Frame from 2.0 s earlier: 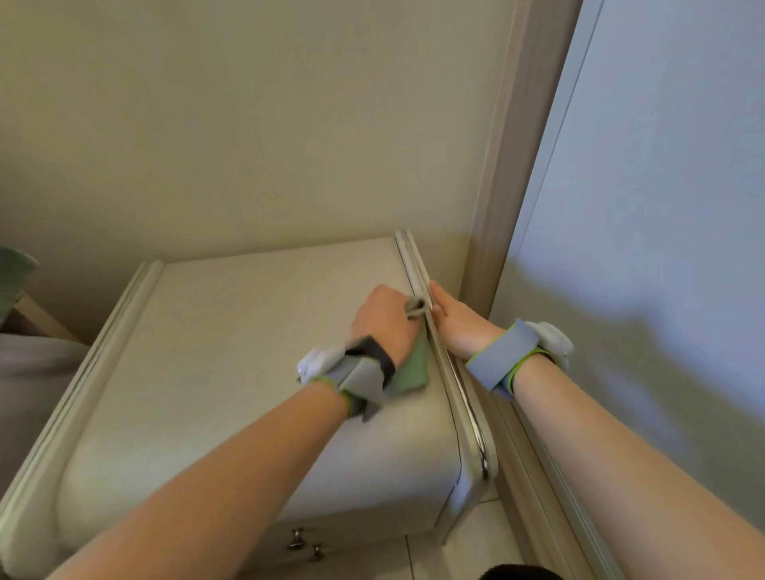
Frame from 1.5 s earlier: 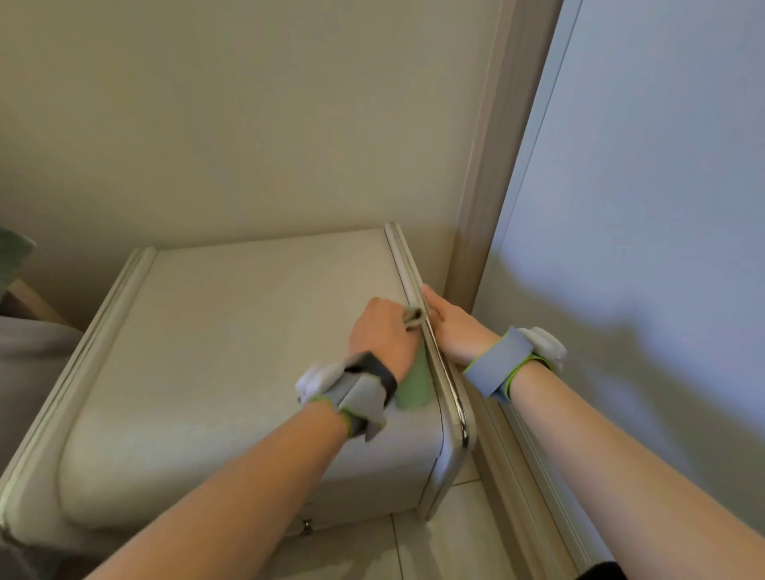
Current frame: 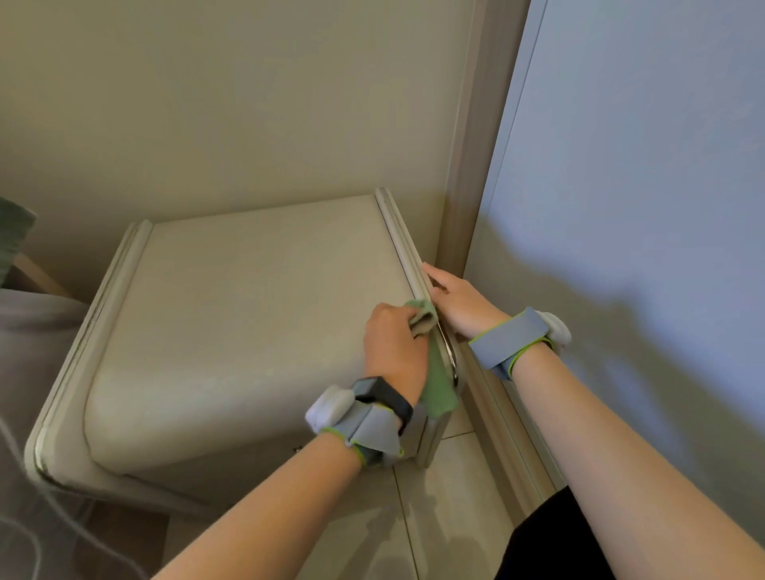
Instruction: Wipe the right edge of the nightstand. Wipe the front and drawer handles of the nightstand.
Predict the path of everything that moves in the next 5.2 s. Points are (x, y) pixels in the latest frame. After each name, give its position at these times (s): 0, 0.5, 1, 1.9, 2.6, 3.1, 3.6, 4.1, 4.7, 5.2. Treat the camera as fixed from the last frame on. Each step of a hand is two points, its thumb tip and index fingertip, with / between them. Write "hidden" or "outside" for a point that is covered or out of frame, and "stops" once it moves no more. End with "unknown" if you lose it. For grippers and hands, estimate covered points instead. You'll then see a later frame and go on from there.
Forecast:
green cleaning rag: (433, 359) (385, 215) (398, 203) (425, 258) (440, 283) (438, 326) (393, 400) (341, 418) (316, 405) (177, 466)
left hand: (415, 321)/(418, 324) (369, 192)/(373, 205) (390, 206)/(398, 209) (425, 259)/(436, 263) (427, 287)/(447, 292) (446, 329)/(472, 323) (418, 467)/(429, 463) (327, 366)/(359, 376) (94, 415)/(132, 398) (72, 402)/(75, 419)
right hand: (429, 287)/(420, 264) (424, 271)/(414, 254) (424, 269)/(414, 252) (424, 271)/(423, 296) (445, 321)/(431, 318) (470, 331)/(450, 325) (472, 359)/(444, 348) (319, 477)/(315, 388) (332, 450)/(313, 394) (182, 490)/(156, 471)

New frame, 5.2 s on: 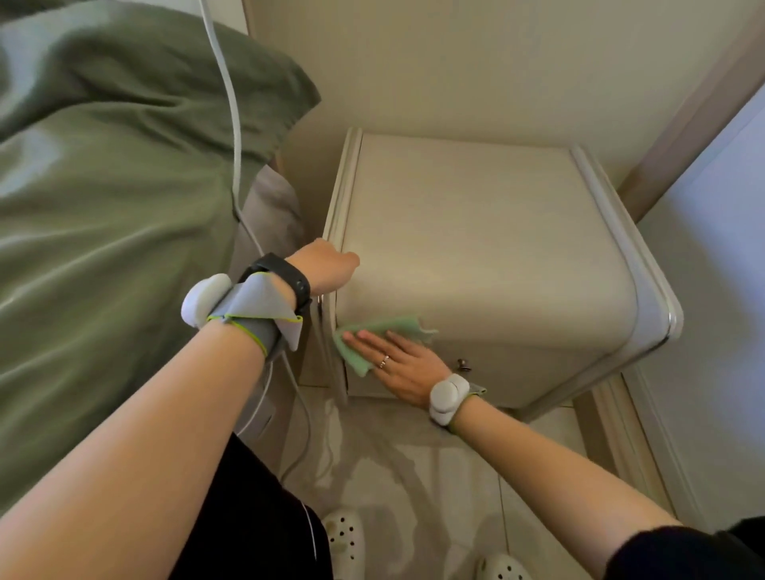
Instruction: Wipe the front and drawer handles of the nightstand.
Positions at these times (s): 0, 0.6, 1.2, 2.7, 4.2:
green cleaning rag: (380, 338) (382, 364) (377, 348) (494, 359) (512, 390)
left hand: (352, 257)/(333, 274) (358, 254)/(316, 236) (370, 247)/(331, 238) (372, 270)/(329, 238) (374, 276)/(325, 232)
right hand: (383, 358)/(363, 337) (385, 380)/(365, 358) (361, 360)/(365, 362) (489, 364)/(489, 370) (531, 393)/(538, 391)

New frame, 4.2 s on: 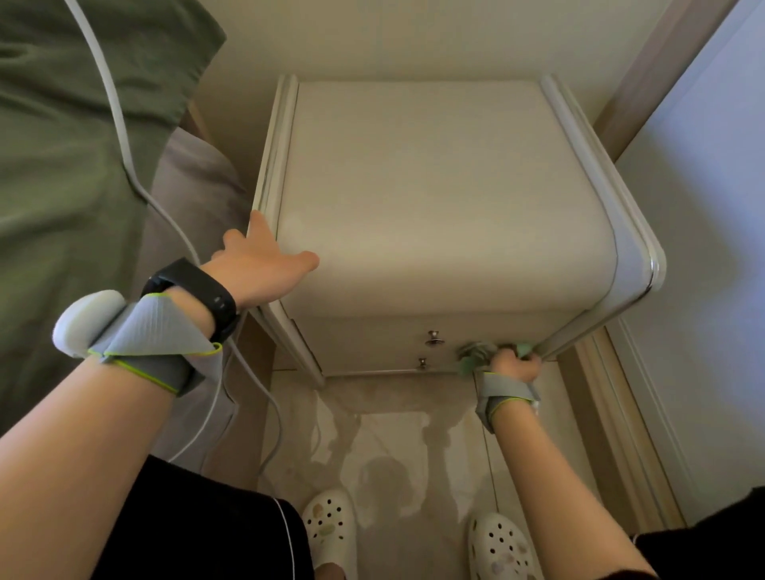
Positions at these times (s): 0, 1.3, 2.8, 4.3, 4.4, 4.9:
green cleaning rag: (490, 355) (451, 363) (358, 340) (418, 360) (422, 361) (449, 333)
left hand: (313, 252)/(253, 204) (316, 252)/(252, 200) (301, 233)/(249, 202) (311, 234)/(253, 201) stops
right hand: (510, 357)/(517, 353) (471, 366)/(474, 355) (354, 356)/(353, 336) (413, 365)/(412, 367) (419, 370)/(413, 364) (448, 347)/(448, 325)

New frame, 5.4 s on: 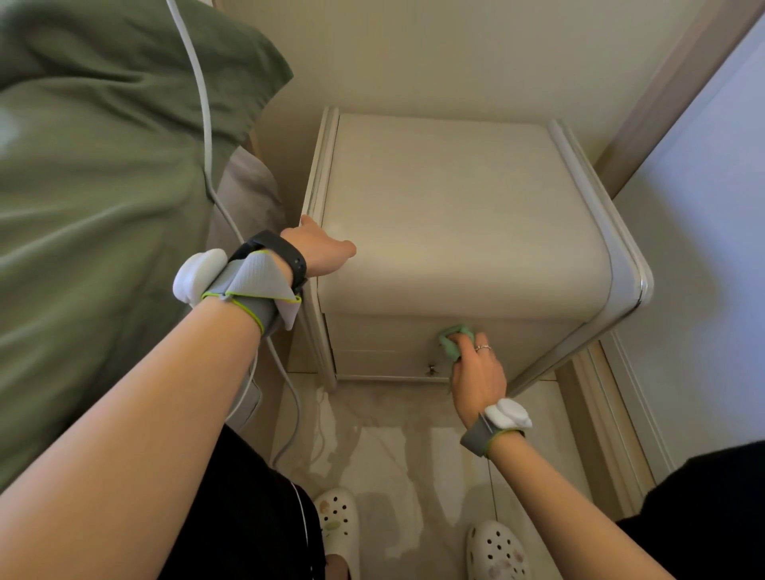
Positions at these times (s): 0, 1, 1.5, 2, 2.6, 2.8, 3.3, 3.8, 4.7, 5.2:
green cleaning rag: (454, 342) (447, 357) (426, 357) (428, 358) (414, 356) (441, 358) (442, 351) (457, 345) (440, 375) (444, 381)
right hand: (465, 364)/(454, 343) (458, 364)/(452, 342) (443, 363)/(442, 348) (437, 363)/(440, 346) (430, 356)/(425, 345) (454, 359)/(455, 346) (435, 371)/(436, 348) (451, 358)/(452, 343) (451, 383)/(434, 368) (452, 383)/(442, 371)

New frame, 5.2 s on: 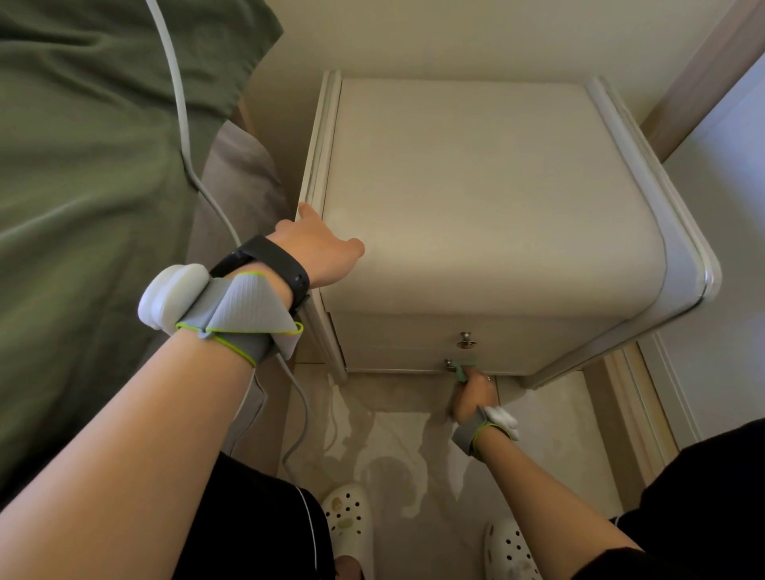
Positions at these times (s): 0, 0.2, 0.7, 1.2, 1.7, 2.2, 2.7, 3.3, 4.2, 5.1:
green cleaning rag: (461, 375) (452, 381) (444, 378) (429, 372) (430, 362) (456, 361) (471, 368) (454, 374) (399, 378) hidden
left hand: (353, 237)/(299, 193) (353, 236)/(298, 192) (355, 238)/(299, 193) (353, 237)/(298, 193) (354, 237)/(298, 194) (354, 238)/(298, 194) (353, 237)/(297, 193) (353, 236)/(299, 192) (328, 220)/(303, 199) (334, 221)/(307, 186)
right hand: (471, 378)/(460, 365) (462, 383)/(454, 365) (462, 381)/(455, 370) (440, 383)/(439, 373) (442, 378)/(435, 370) (457, 407)/(451, 380) (458, 400)/(451, 393) (461, 385)/(455, 364) (404, 386)/(399, 375) unknown

